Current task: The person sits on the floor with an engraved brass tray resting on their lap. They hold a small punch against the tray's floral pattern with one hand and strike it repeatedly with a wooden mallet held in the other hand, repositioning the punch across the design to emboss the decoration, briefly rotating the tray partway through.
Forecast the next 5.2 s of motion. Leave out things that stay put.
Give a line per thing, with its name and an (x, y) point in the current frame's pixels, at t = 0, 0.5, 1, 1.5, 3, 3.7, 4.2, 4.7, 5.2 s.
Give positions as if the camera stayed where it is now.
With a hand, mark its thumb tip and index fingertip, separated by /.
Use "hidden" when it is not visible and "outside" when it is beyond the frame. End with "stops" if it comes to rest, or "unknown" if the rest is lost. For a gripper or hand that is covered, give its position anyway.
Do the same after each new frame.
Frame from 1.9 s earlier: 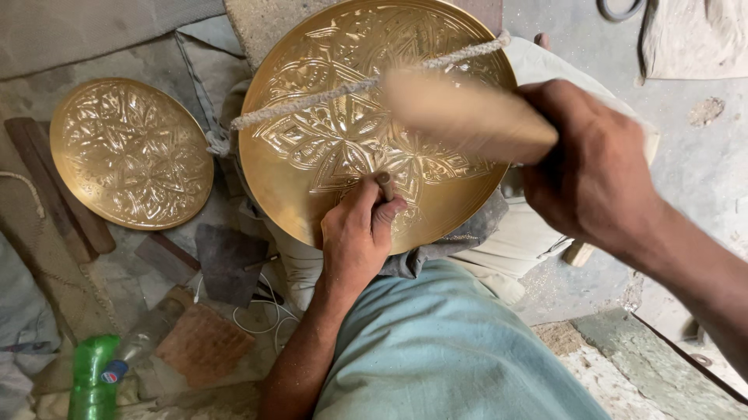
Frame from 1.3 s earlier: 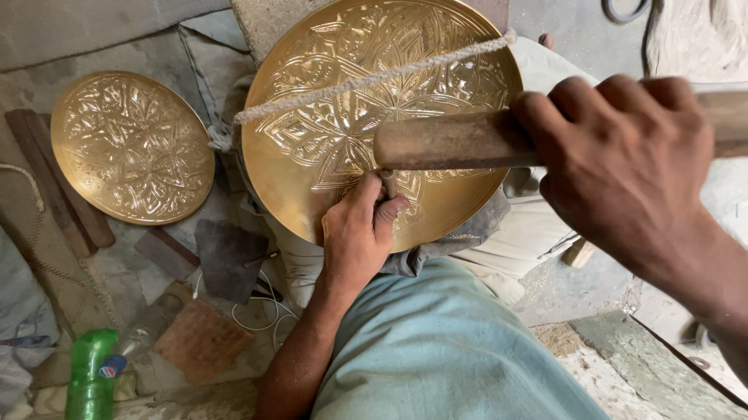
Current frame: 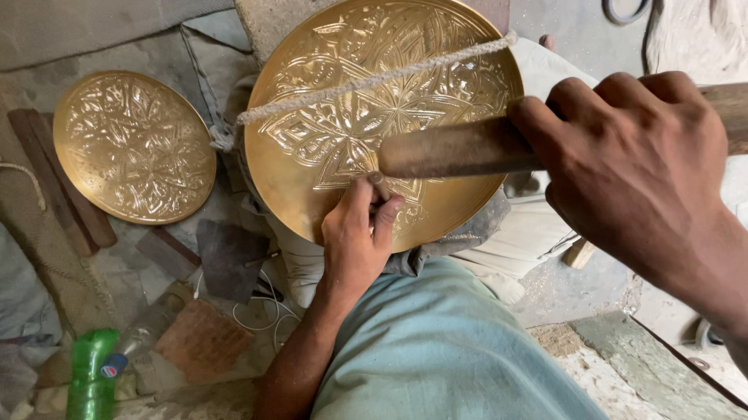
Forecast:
wooden mallet: (567, 135) (554, 137) (516, 131) (523, 109) (547, 126) (561, 130) (559, 133) (543, 142) (555, 166)
right hand: (553, 145)/(544, 123) (564, 149)/(547, 104) (543, 143)/(533, 100) (539, 145)/(533, 104) (540, 137)/(528, 94) (536, 128)/(521, 105) (541, 140)/(518, 108) (533, 156)/(527, 112) (559, 165)/(533, 141)

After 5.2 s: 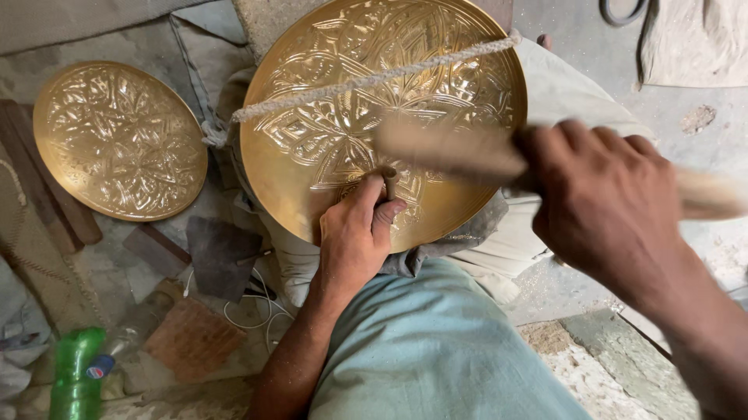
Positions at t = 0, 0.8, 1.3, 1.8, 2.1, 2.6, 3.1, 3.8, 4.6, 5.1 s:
wooden mallet: (555, 168) (607, 202) (601, 198) (560, 169) (553, 128) (429, 113) (443, 100) (477, 115) (553, 143) (526, 117)
small metal punch: (389, 186) (427, 187) (284, 272) (360, 202) (367, 193) (357, 195) (358, 195) (361, 194) (375, 185) (388, 187)
left hand: (401, 197)/(389, 182) (427, 197)/(419, 175) (311, 269)/(289, 251) (379, 203)/(354, 188) (383, 201)/(365, 189) (377, 201)/(361, 191) (378, 204)/(356, 184) (380, 204)/(359, 187) (395, 208)/(371, 173) (398, 204)/(386, 189)
right hand: (559, 168)/(533, 143) (566, 223)/(578, 194) (563, 222)/(578, 196) (570, 185)/(575, 147) (546, 119)/(531, 91) (472, 117)/(437, 78) (489, 111)/(447, 74) (492, 120)/(466, 80) (560, 148)/(544, 109) (541, 153)/(529, 107)

